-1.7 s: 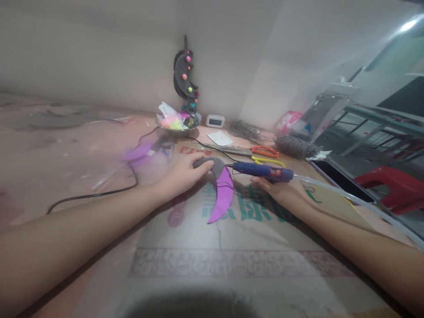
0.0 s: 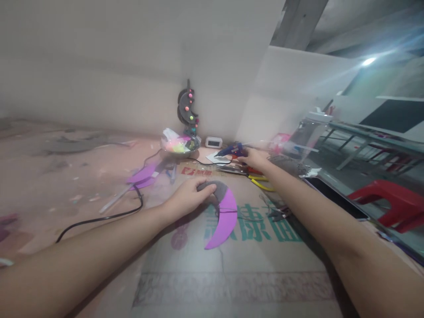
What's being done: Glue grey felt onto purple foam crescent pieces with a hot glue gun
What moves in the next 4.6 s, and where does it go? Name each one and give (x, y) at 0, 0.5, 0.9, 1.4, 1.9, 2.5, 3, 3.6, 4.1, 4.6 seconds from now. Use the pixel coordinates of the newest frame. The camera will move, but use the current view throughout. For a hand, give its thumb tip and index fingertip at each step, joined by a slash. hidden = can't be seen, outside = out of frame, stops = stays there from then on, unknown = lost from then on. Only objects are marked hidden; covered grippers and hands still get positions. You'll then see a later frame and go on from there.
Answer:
purple foam crescent with grey covering: (227, 207) (227, 202) (226, 201) (227, 209) (227, 211) (227, 215) (227, 219) (230, 223) (236, 204) (238, 210)
left hand: (217, 186)/(210, 196) (215, 183)/(209, 192) (214, 183)/(207, 192) (217, 190)/(213, 198) (217, 191)/(211, 200) (219, 195)/(210, 203) (221, 198)/(210, 206) (224, 201)/(215, 210) (219, 185)/(209, 198) (221, 190)/(213, 199)
right hand: (238, 159)/(239, 154) (241, 180)/(242, 184) (236, 206)/(237, 208) (243, 195)/(242, 199) (239, 200)/(237, 204) (241, 193)/(240, 197) (239, 193)/(237, 196) (237, 194)/(236, 198) (245, 181)/(244, 189) (235, 192)/(236, 201)

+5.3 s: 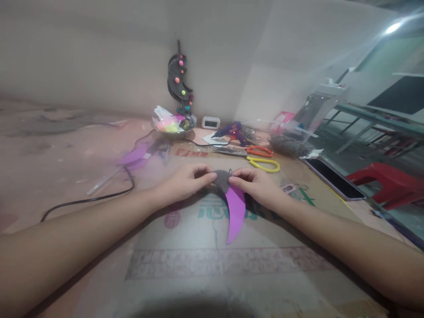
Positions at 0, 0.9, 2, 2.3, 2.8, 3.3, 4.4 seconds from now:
purple foam crescent with grey covering: (234, 195) (234, 185) stops
left hand: (219, 176)/(211, 185) (214, 168)/(206, 179) stops
right hand: (228, 181)/(230, 186) (259, 146)/(256, 153) (247, 164)/(250, 161) (248, 164)/(250, 161) (243, 163)/(245, 157) (246, 166)/(248, 164) (233, 170)/(233, 181)

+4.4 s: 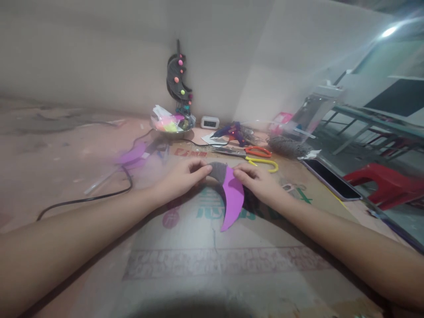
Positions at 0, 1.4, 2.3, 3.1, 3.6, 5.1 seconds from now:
purple foam crescent with grey covering: (232, 186) (233, 189) (234, 188) (233, 191) (233, 195) (234, 187)
left hand: (213, 168)/(206, 179) (215, 171)/(207, 183) (214, 171)/(206, 182) (216, 174)/(206, 185) (217, 178)/(209, 188) (215, 171)/(206, 183)
right hand: (231, 170)/(231, 181) (229, 173)/(234, 188) (227, 176)/(231, 190) (233, 171)/(233, 176) (228, 175)/(229, 182) (237, 167)/(239, 159)

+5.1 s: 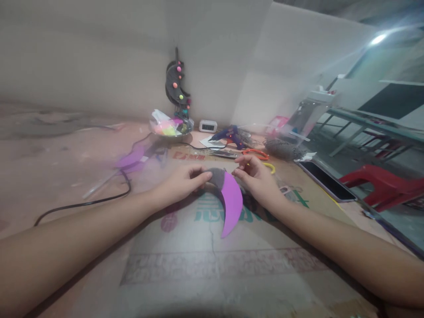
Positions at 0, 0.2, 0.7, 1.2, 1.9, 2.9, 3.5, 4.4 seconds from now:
purple foam crescent with grey covering: (231, 190) (231, 190) (226, 176) (225, 174) hidden (165, 69) (226, 171) (227, 175)
left hand: (213, 174)/(204, 186) (213, 175)/(204, 186) (206, 165)/(203, 173) (206, 160)/(204, 183) unknown
right hand: (235, 170)/(236, 162) (233, 171)/(235, 164) (227, 178)/(229, 183) (238, 180)/(234, 182) (268, 174)/(264, 176) unknown

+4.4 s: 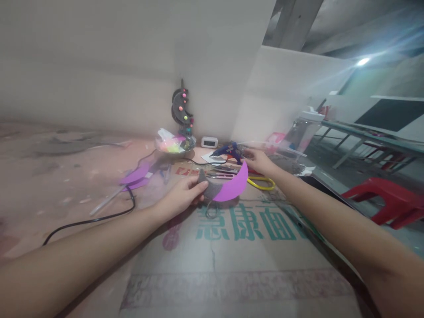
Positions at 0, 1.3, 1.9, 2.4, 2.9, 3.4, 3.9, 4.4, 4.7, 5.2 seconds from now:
purple foam crescent with grey covering: (228, 191) (217, 178) stops
blue hot glue gun: (229, 150) (254, 173) (246, 192) (244, 193) (244, 193) (244, 193) (245, 192) (246, 190) stops
left hand: (211, 182)/(205, 193) (204, 177)/(200, 184) (202, 176)/(199, 184) (203, 177)/(200, 183) (203, 178)/(199, 184) stops
right hand: (240, 160)/(242, 153) (244, 184)/(244, 185) (236, 199)/(245, 201) (235, 199)/(244, 200) (235, 198)/(242, 200) (236, 198)/(243, 201) (237, 197)/(244, 199) (238, 195)/(244, 194) (236, 194)/(241, 194) (237, 192)/(241, 193)

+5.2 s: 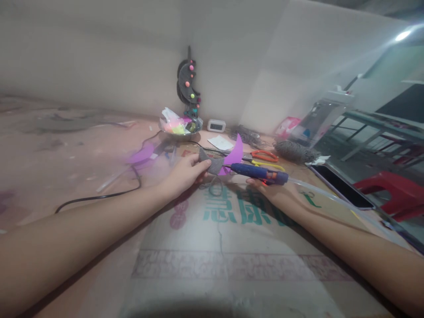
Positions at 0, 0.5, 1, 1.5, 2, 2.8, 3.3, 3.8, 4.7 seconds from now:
blue hot glue gun: (258, 173) (260, 171) (261, 171) (262, 170) (271, 165) (287, 115) (236, 126) (237, 130) (237, 130)
right hand: (246, 177)/(249, 179) (247, 177)/(252, 178) (248, 176)/(254, 179) (247, 175)/(252, 177) (255, 171)/(262, 183) (270, 131)/(263, 144) (234, 137)/(238, 140) (248, 144)/(247, 141) (227, 192)/(234, 198)

